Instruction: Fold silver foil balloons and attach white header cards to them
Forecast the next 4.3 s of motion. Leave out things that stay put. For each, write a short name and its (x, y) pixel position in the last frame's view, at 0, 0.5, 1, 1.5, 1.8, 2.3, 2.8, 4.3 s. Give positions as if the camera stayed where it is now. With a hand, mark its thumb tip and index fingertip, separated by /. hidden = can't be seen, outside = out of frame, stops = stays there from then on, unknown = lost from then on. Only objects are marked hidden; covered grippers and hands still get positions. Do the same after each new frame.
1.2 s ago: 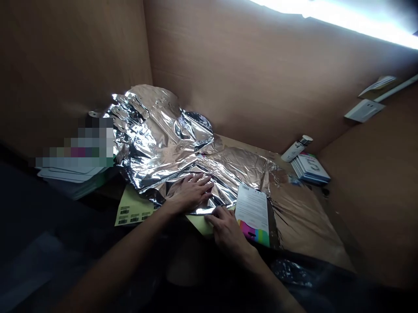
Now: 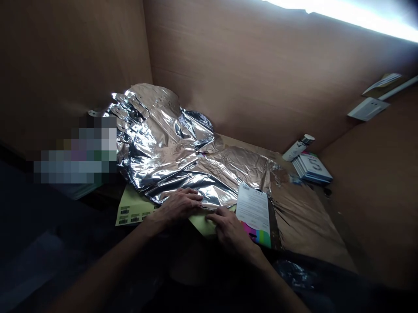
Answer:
white balloon package card with rainbow stripe: (253, 215) (253, 215) (253, 215) (252, 208) (251, 219) (261, 230) (322, 167) (313, 163)
silver foil balloon: (210, 170) (210, 170) (210, 170) (210, 170) (210, 170) (210, 170) (210, 170) (256, 184)
left hand: (201, 210)/(205, 208) (199, 205)/(201, 207) (217, 229)/(223, 212) (243, 245)/(253, 226) (250, 238)/(259, 231) (253, 210)/(245, 220) (301, 286)/(320, 270) (337, 295)/(332, 291)
right hand: (219, 224)/(203, 220) (211, 218)/(207, 218) (262, 222)/(264, 225) (256, 224)/(255, 224) (280, 224)/(274, 225) (301, 251)/(285, 245) (345, 165)/(338, 166) outside/(367, 312)

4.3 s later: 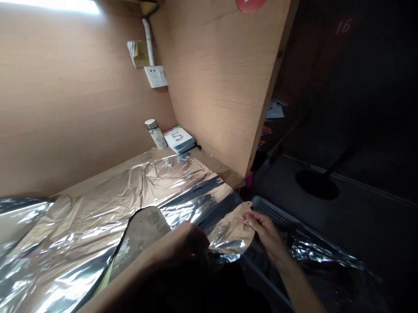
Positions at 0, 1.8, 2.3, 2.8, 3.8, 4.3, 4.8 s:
silver foil balloon: (157, 196) (140, 202) (113, 217) (115, 215) (68, 266) (126, 240) (138, 244)
left hand: (206, 251)/(203, 252) (190, 181)/(189, 179) unknown
right hand: (247, 215)/(242, 217) (209, 181)/(201, 174) (126, 199)/(125, 186) (131, 177)/(138, 178) outside (126, 196)/(136, 191) (174, 198)/(173, 192)

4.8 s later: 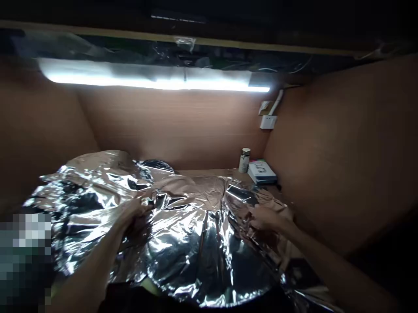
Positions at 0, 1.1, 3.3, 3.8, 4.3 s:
silver foil balloon: (199, 235) (234, 252) (248, 239) (250, 226) (253, 229)
right hand: (254, 219)/(253, 213) (270, 223)/(265, 213) unknown

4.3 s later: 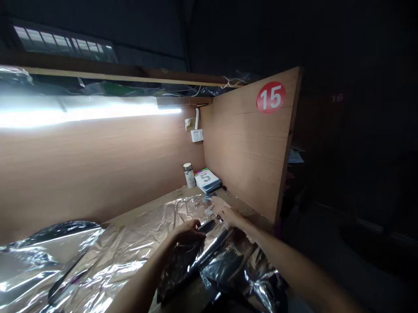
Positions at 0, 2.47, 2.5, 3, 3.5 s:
silver foil balloon: (209, 248) hidden hidden outside outside
white balloon package card with rainbow stripe: hidden outside outside outside (115, 303)
right hand: (219, 210)/(221, 208) outside outside outside outside

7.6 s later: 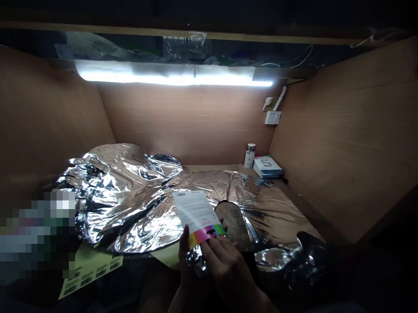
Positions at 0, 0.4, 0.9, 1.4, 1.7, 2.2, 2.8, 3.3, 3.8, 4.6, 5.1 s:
silver foil balloon: (199, 257) (199, 252) (207, 248) hidden hidden hidden hidden hidden hidden hidden hidden
white balloon package card with rainbow stripe: (196, 214) (199, 215) (200, 219) (205, 221) (216, 223) (214, 231) (216, 231) (219, 227) (214, 227) (217, 226) (218, 225)
right hand: (207, 259)/(198, 242) (201, 269)/(196, 241) (198, 289)/(197, 252) (207, 257)/(202, 246) (208, 265)/(208, 244) (208, 271)/(209, 247) (223, 267)/(217, 252) (239, 259)/(229, 246) (235, 257)/(226, 245) (227, 248)/(222, 240) (230, 247)/(227, 251)

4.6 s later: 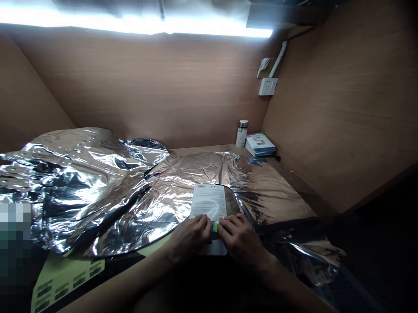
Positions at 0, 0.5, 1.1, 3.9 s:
white balloon package card with rainbow stripe: (209, 213) (210, 213) (209, 212) (195, 213)
left hand: (203, 231)/(209, 228) (202, 238)/(203, 242) (204, 222)/(197, 231) unknown
right hand: (221, 234)/(215, 227) (223, 234)/(221, 238) (224, 220)/(224, 226) (175, 227)/(184, 226)

